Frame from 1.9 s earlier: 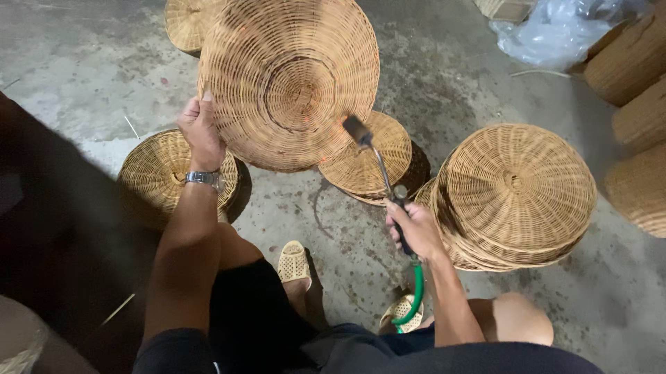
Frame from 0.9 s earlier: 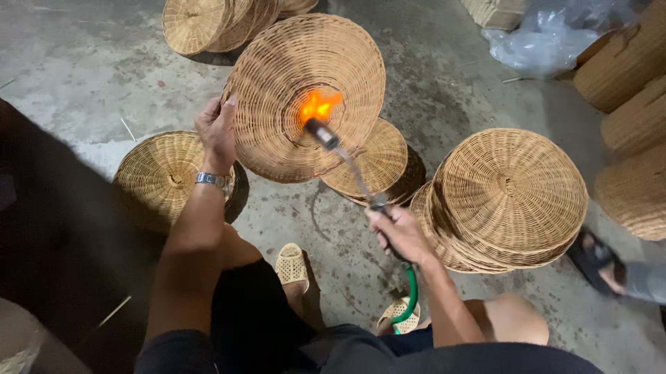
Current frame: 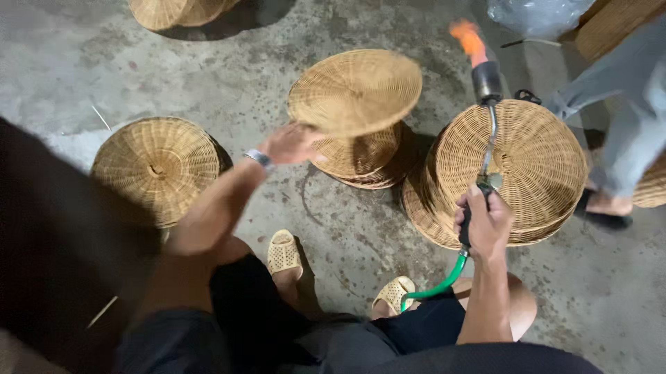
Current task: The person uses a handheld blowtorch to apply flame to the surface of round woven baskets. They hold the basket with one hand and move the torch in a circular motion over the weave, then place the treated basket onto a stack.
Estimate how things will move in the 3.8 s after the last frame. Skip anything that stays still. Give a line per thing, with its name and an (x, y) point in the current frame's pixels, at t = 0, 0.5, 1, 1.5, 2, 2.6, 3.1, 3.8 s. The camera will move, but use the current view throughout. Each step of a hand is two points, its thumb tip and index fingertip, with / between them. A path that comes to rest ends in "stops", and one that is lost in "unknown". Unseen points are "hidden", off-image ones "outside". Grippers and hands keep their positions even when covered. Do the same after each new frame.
blowtorch with green hose: (484, 171) (440, 170) (407, 160) (402, 162) (382, 157) (386, 172) (387, 176) (380, 180)
round woven basket lid: (355, 93) (356, 116) stops
round woven basket lid: (155, 170) (155, 170) (123, 144) (133, 145) (186, 185) (187, 185) (183, 181) (185, 114)
stack of woven basket lids: (158, 177) (158, 177) (133, 151) (141, 152) (195, 191) stops
left hand: (328, 153)/(337, 126) (179, 192)/(159, 199) (148, 202)/(153, 218) (144, 185)/(153, 191) (161, 230)/(156, 241) (188, 228)/(138, 248) (152, 223)/(142, 242) (142, 133)/(130, 123)
right hand: (473, 186)/(464, 203) (432, 193)/(429, 206) (400, 179)/(399, 194) (395, 179)/(397, 191) (376, 176)/(379, 188) (379, 191)/(381, 195) (382, 194)/(384, 204) (375, 203)/(383, 209)

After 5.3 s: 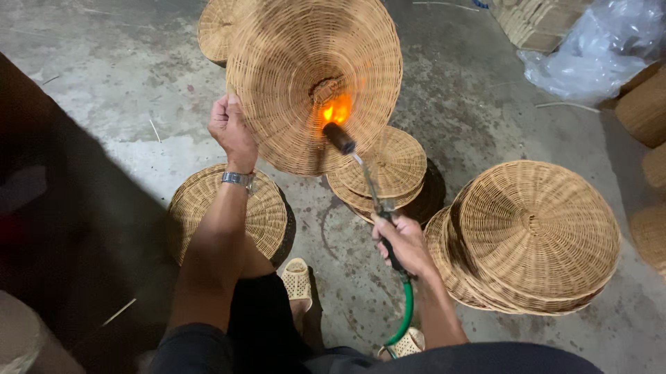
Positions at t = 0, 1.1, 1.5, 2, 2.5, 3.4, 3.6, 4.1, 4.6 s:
blowtorch with green hose: (378, 206) (416, 197) (431, 181) (414, 221) (450, 170) (421, 178) (411, 171) (425, 169) (383, 190)
round woven basket lid: (315, 83) (317, 88) (314, 93) (313, 93) (318, 106) (327, 120) (331, 127) (328, 136) (331, 129)
left hand: (231, 97)/(238, 97) (232, 101)/(239, 100) (231, 100)/(237, 101) (230, 101)/(236, 101) (238, 102)/(245, 104) (259, 104)/(261, 117) (265, 108)/(267, 111) (274, 110)/(275, 113) (273, 109)/(273, 117)
right hand: (377, 219)/(378, 236) (412, 208)/(409, 224) (430, 193)/(424, 202) (412, 231)/(411, 246) (449, 173)/(444, 186) (416, 191)/(417, 210) (414, 183)/(414, 201) (417, 176)/(417, 196) (384, 201)/(391, 219)

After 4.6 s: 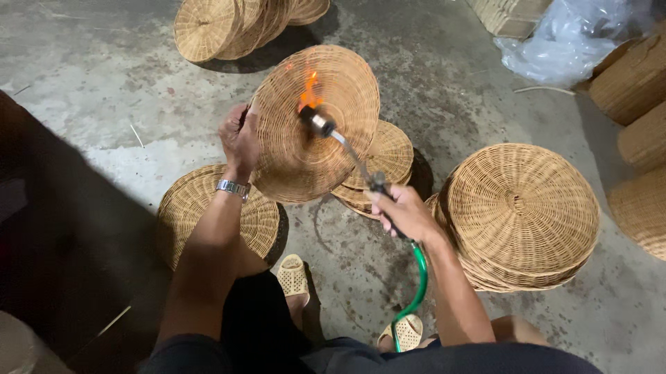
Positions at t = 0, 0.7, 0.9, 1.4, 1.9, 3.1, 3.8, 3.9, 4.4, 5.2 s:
blowtorch with green hose: (368, 180) (416, 156) (401, 202) (399, 195) (369, 177) (436, 173) (471, 123) (455, 121) (416, 145) (377, 207)
round woven basket lid: (313, 125) (310, 121) (307, 101) (314, 104) (320, 108) (318, 93) (360, 154) (373, 172) (370, 204) (335, 160)
left hand: (253, 106)/(254, 115) (240, 108)/(245, 106) (226, 103)/(232, 100) (233, 106)/(238, 103) (242, 108)/(247, 106) (220, 108)/(227, 105) (274, 128)/(264, 103) (293, 140)/(288, 112) (362, 180)/(362, 156) (280, 125)/(284, 129)
right hand: (371, 191)/(379, 209) (411, 166)/(412, 186) (397, 213)/(397, 230) (393, 203)/(391, 219) (367, 189)/(365, 204) (410, 187)/(415, 186) (439, 160)/(454, 149) (435, 163)/(450, 153) (411, 184)/(419, 170) (379, 222)/(382, 234)

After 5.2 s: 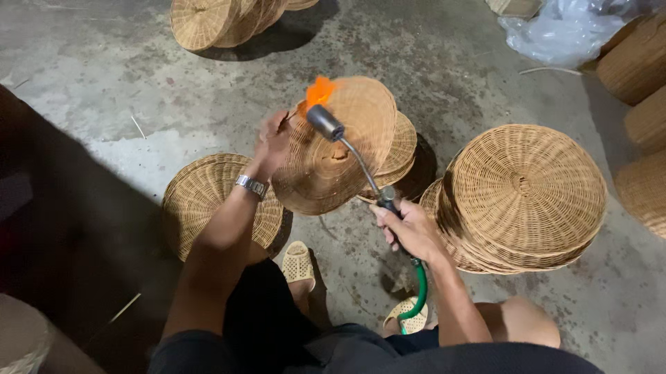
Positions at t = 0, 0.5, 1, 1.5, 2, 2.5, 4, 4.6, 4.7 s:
blowtorch with green hose: (378, 193) (396, 185) (390, 206) (392, 214) (420, 196) (421, 184) (414, 178) (400, 179) (385, 185)
round woven basket lid: (335, 146) (340, 116) (335, 100) (313, 78) (313, 77) (318, 78) (324, 132) (320, 148) (322, 150)
left hand: (278, 111)/(283, 115) (275, 104)/(277, 101) (260, 100)/(262, 97) (227, 93)/(232, 90) (224, 92)/(229, 88) (226, 91)/(230, 86) (264, 106)/(261, 109) (286, 114)/(282, 110) (289, 120)/(285, 117)
right hand: (380, 208)/(384, 221) (388, 202)/(388, 214) (392, 220)/(393, 236) (393, 235)/(392, 248) (412, 211)/(408, 227) (423, 197)/(414, 205) (417, 190)/(415, 205) (396, 194)/(397, 210) (387, 199)/(391, 212)

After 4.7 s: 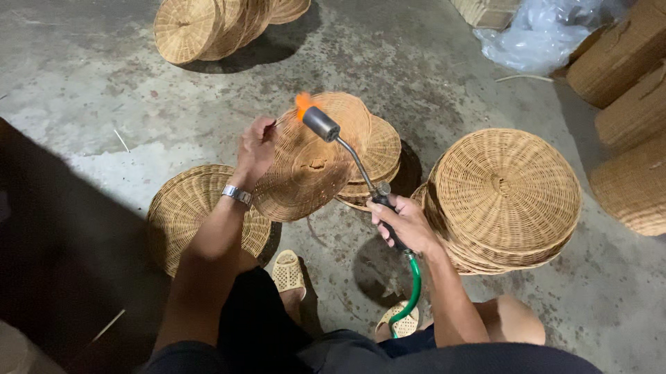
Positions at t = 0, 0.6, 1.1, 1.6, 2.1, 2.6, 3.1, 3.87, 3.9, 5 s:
blowtorch with green hose: (373, 190) (390, 183) (419, 192) (453, 197) (432, 194) (365, 208) (404, 164) (368, 189) (374, 185) (387, 197)
round woven basket lid: (310, 158) (313, 150) (300, 158) (316, 196) (315, 175) (326, 134) (324, 123) (325, 110) (324, 108) (305, 82)
left hand: (277, 129)/(273, 126) (272, 126)/(270, 123) (270, 133)/(263, 117) (316, 193)/(325, 173) (291, 141)/(292, 141) (267, 123)/(273, 125) (261, 120)/(266, 114) (250, 112)/(256, 109) (250, 112)/(256, 109) (217, 105)/(223, 103)
right hand: (376, 203)/(379, 216) (388, 198)/(388, 212) (416, 205)/(415, 220) (446, 208)/(441, 220) (425, 214)/(420, 226) (368, 224)/(369, 232) (398, 173)/(396, 190) (375, 204)/(375, 217) (375, 204)/(375, 216) (384, 216)/(381, 222)

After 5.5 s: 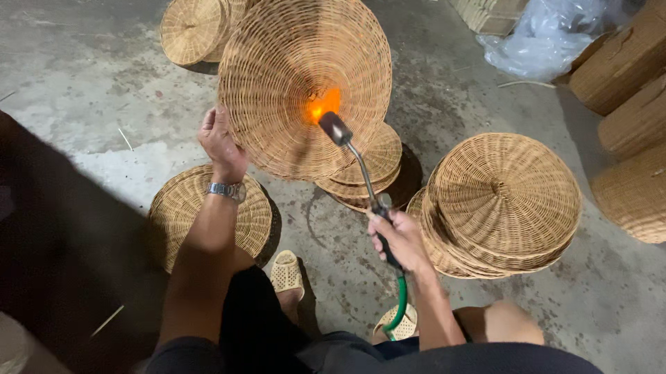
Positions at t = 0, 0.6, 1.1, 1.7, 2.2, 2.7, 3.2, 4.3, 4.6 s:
blowtorch with green hose: (374, 201) (426, 152) (422, 180) (403, 181) (450, 133) (443, 120) (449, 176) (383, 215) (376, 222)
round woven basket lid: (307, 88) (305, 88) (288, 73) (290, 66) (349, 85) (386, 188) (350, 179) (325, 114) (311, 98)
left hand: (218, 108)/(226, 105) (214, 110)/(221, 106) (199, 106)/(209, 94) (196, 103)/(209, 91) (250, 127)/(264, 122) (336, 155)/(343, 125) (312, 149)/(314, 152) (264, 107)/(267, 103) (240, 99)/(243, 93)
right hand: (374, 215)/(373, 224) (419, 163)/(418, 183) (419, 194)/(415, 208) (397, 199)/(395, 203) (425, 150)/(432, 149) (431, 165)/(444, 147) (441, 197)/(439, 213) (387, 229)/(391, 240) (382, 238)/(388, 250)

